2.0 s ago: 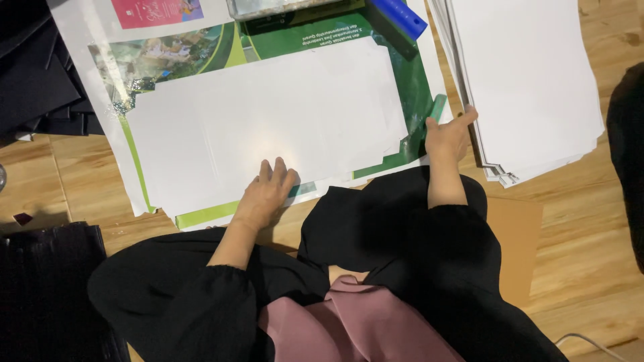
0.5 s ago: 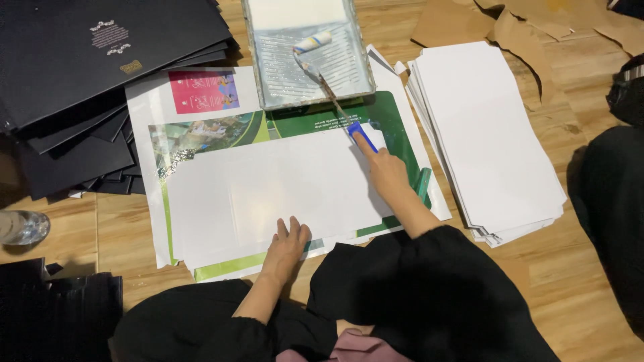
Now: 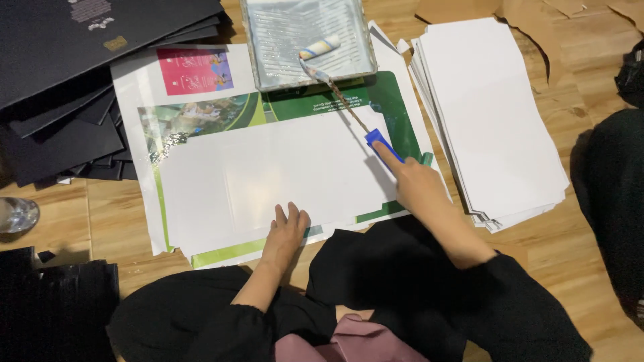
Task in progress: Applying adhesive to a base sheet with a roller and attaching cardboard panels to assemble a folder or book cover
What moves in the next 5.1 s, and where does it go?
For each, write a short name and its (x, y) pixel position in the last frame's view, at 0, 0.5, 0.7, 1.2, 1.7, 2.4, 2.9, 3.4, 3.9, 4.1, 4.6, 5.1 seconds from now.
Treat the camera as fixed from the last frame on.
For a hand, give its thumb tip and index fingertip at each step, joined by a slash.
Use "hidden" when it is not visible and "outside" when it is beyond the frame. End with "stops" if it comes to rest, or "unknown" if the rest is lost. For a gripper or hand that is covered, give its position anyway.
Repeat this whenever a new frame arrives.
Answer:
paint roller with blue handle: (347, 107) (326, 61) (357, 97) (335, 70) (341, 61) (337, 52) (343, 56) (441, 79) (478, 142) (471, 137) (407, 122) (287, 134)
left hand: (292, 224)/(299, 212) (285, 240)/(300, 210) (283, 238)/(298, 214) (284, 232)/(301, 208) (285, 229)/(300, 207) (288, 226)/(301, 206) (287, 225)/(300, 206) (289, 231)/(300, 208) (303, 249)/(313, 218) (304, 250)/(314, 218) (308, 246)/(314, 220) (306, 236)/(310, 221)
right hand: (402, 180)/(376, 144) (371, 112)/(343, 85) (404, 154)/(381, 121) (382, 130)/(364, 86) (403, 102)/(371, 77) (391, 93)/(362, 59) (400, 97)/(369, 58) (534, 125)/(530, 88) (569, 155)/(567, 142) (565, 148)/(554, 125) (491, 109)/(478, 90) (354, 113)/(352, 95)

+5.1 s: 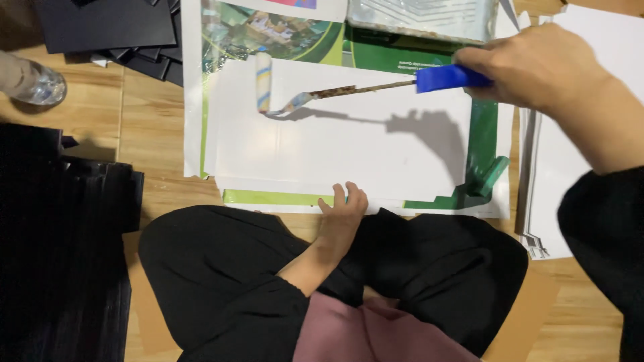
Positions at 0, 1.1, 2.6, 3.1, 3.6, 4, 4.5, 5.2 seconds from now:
paint roller with blue handle: (370, 88) hidden (329, 147) (491, 177) (435, 178) (321, 179) (539, 212) (493, 203)
left hand: (348, 205)/(357, 191) (347, 209)/(358, 191) (348, 246)/(348, 222) (358, 246)/(355, 231) (360, 248)/(359, 238) (356, 244)/(353, 237) stops

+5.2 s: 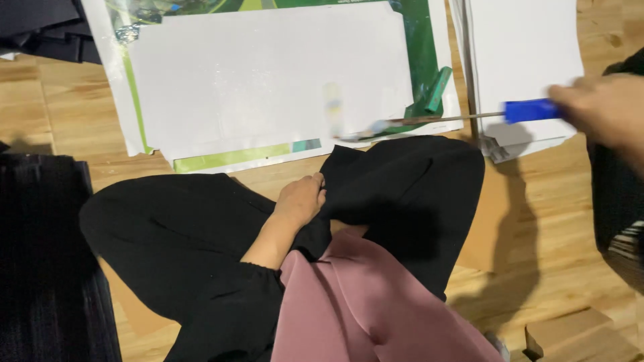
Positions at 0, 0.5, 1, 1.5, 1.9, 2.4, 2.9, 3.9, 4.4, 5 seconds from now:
paint roller with blue handle: (448, 118) (480, 117) (486, 112) (392, 101) (390, 72) (423, 68) (471, 73) (369, 31) (249, 36) outside
left hand: (322, 191)/(320, 186) (325, 190)/(322, 187) (324, 191)/(321, 187) (324, 191)/(322, 187) (319, 191)/(317, 188) (322, 191)/(320, 189) (322, 192)/(321, 189) (322, 191)/(320, 188) (326, 193)/(322, 188) (331, 185)/(331, 175)
right hand: (559, 110)/(554, 98) (597, 115)/(605, 107) (594, 123)/(606, 108) (499, 120)/(497, 110) (495, 83)/(500, 73) (522, 95)/(533, 94) (568, 104)/(577, 101) (467, 38)/(475, 41) (345, 55)/(339, 41) outside

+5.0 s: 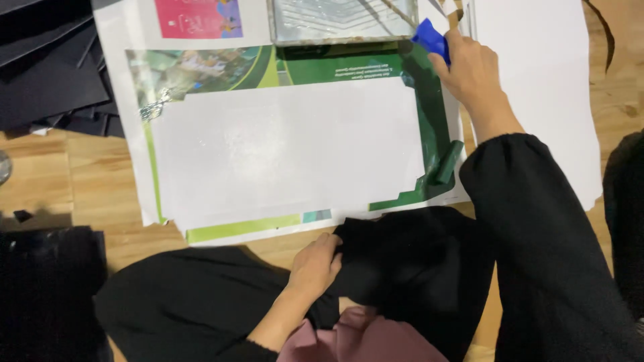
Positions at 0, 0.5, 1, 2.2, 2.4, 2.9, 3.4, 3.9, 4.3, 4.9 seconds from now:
paint roller with blue handle: (404, 17) (450, 19) hidden hidden hidden hidden hidden hidden hidden hidden
square brown cardboard panel: (504, 297) (504, 297) (504, 297) (559, 281) (570, 245) (301, 168) (299, 154) (299, 145) (292, 151) (288, 130)
left hand: (339, 257)/(339, 245) (341, 247)/(338, 225) (357, 261)/(349, 256) (341, 262)/(340, 245) (332, 231)/(328, 204) (247, 177)/(247, 157) (237, 163)/(237, 156) (215, 156)/(220, 152) (233, 166)/(227, 157) (229, 154)/(224, 142)
right hand: (434, 53)/(452, 21) (491, 91)/(503, 69) (537, 292)/(578, 280) (622, 292)/(641, 289) outside (351, 119)/(371, 79) (356, 158)/(357, 153) (371, 147)/(369, 152) (361, 157)/(372, 129) (346, 154)/(351, 129)

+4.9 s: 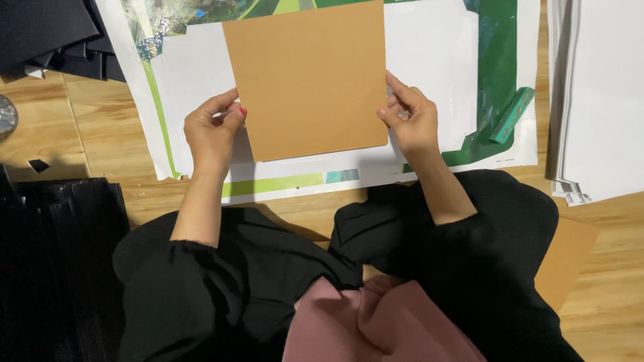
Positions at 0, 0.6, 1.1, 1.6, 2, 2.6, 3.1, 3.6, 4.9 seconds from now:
square brown cardboard panel: (312, 79) (310, 92) (310, 96) (309, 96) (307, 98) stops
left hand: (243, 110)/(237, 94) (247, 123)/(244, 105) (246, 126)/(243, 108) (244, 126)/(243, 106) (243, 127)/(241, 107) (245, 127)/(244, 108) (245, 126)/(243, 109) (245, 126)/(244, 110) (242, 130)/(248, 121)
right hand: (381, 110)/(390, 78) (377, 116)/(382, 98) (374, 118)/(379, 101) (376, 116)/(377, 98) (373, 119)/(375, 102) (374, 120)/(376, 102) (375, 120)/(377, 102) (375, 120)/(377, 102) (376, 121)/(372, 114)

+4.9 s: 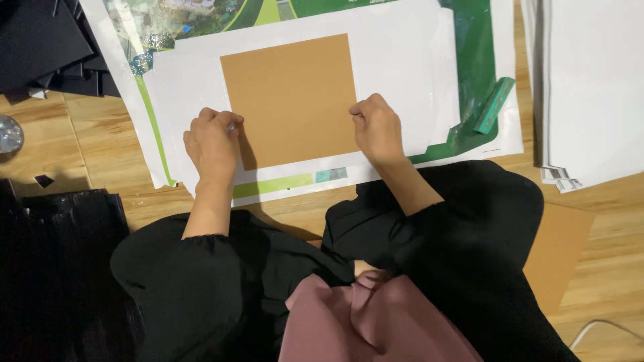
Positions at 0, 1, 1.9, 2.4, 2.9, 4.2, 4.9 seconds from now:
narrow brown cardboard panel: hidden hidden (168, 334) (113, 320) (411, 65) (387, 81) (386, 81)
left hand: (232, 134)/(236, 125) (303, 167)/(281, 118) (206, 350)/(157, 329) outside/(129, 339) (319, 135)/(322, 116) (369, 124)/(358, 69) (370, 124)/(358, 70)
right hand: (359, 117)/(355, 111) (396, 131)/(398, 110) (384, 152)/(382, 139) (342, 171)/(335, 160) (431, 77)/(430, 64) (415, 90)/(421, 66) (415, 92)/(419, 66)

